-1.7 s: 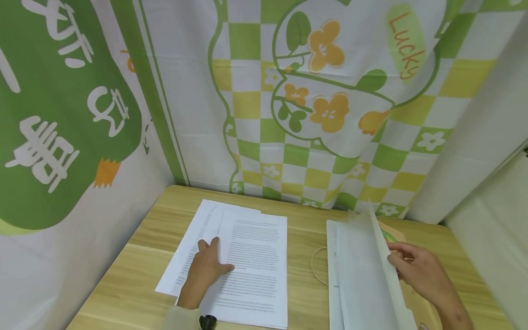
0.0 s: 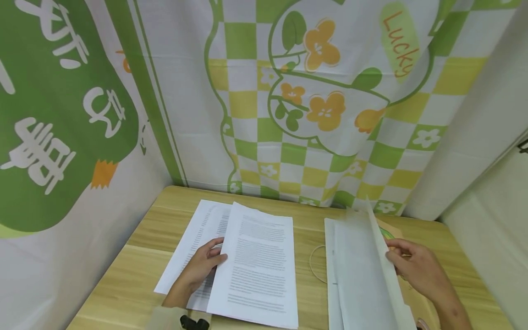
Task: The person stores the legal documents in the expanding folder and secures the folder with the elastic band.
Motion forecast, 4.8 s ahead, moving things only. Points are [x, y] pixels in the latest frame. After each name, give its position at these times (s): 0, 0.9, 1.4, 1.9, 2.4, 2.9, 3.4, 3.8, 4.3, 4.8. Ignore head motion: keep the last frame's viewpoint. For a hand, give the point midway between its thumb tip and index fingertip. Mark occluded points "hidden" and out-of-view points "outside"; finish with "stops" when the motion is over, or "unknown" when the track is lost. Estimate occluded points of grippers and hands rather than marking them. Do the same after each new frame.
printed white document sheet: [258, 262] [269, 258] [282, 262] [292, 266] [294, 266] [297, 269] [306, 267] [309, 267] [308, 263] [309, 262]
left hand: [231, 245] [241, 244] [253, 245] [264, 247] [266, 247] [270, 249] [278, 245] [281, 243] [280, 239] [282, 236]

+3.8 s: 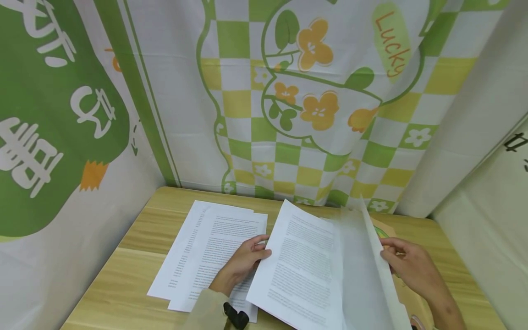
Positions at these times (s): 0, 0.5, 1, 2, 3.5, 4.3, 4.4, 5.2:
printed white document sheet: [304, 266] [303, 263] [304, 261] [309, 262] [320, 263] [328, 269] [329, 269] [339, 272]
left hand: [276, 243] [275, 239] [277, 236] [280, 234] [289, 239] [298, 247] [299, 248] [308, 256]

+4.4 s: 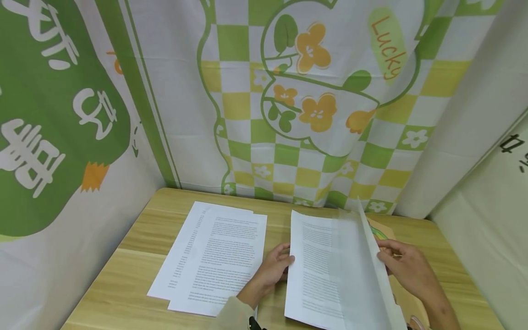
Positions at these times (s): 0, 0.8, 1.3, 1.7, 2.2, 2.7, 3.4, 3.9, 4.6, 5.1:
printed white document sheet: [328, 270] [338, 272] [341, 273] [343, 274] [345, 274] stops
left hand: [298, 249] [308, 256] [312, 259] [315, 257] [321, 260] [323, 262] [326, 264] [328, 265] [330, 269] [331, 276]

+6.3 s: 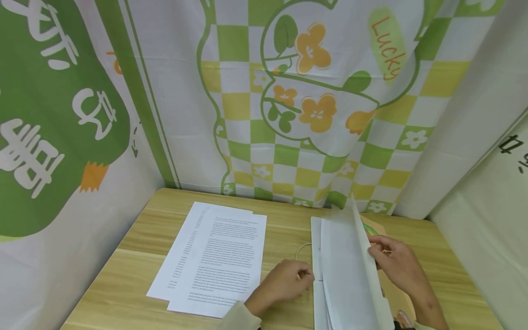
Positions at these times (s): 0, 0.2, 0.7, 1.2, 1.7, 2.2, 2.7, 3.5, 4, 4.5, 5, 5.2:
printed white document sheet: [223, 259] [223, 259] [223, 259] [223, 259] [223, 259] [223, 261] [224, 261] [223, 261] [225, 260] [227, 258] [232, 266] [234, 267]
left hand: [316, 277] [308, 275] [282, 266] [245, 255] [218, 257] [212, 263] [213, 272] [213, 271] [216, 272] [214, 262] [205, 253] [203, 253]

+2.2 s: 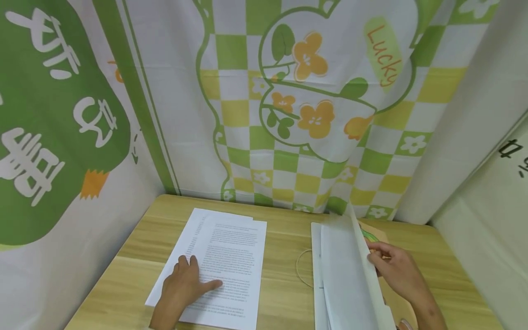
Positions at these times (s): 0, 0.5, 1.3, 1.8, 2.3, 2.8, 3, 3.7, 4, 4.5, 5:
printed white document sheet: [223, 268] [223, 268] [222, 268] [225, 266] [226, 264] [232, 273] [234, 274] [237, 277] [240, 275] [243, 266] [249, 263]
left hand: [211, 269] [212, 279] [212, 278] [215, 279] [213, 269] [204, 259] [202, 259] [210, 267] [213, 267] [215, 262] [221, 260]

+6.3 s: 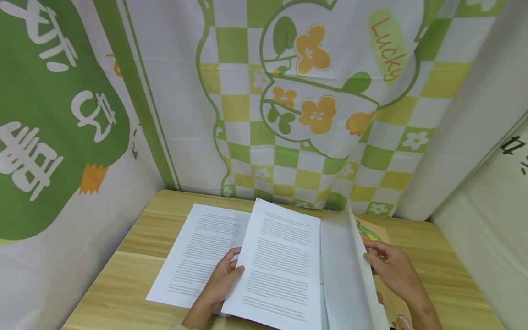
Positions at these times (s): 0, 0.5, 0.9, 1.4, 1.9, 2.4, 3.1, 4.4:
printed white document sheet: [280, 264] [288, 263] [293, 261] [302, 258] [309, 261] [319, 264] [328, 269] [340, 272]
left hand: [250, 256] [257, 254] [265, 250] [272, 247] [280, 249] [289, 254] [295, 259] [314, 268]

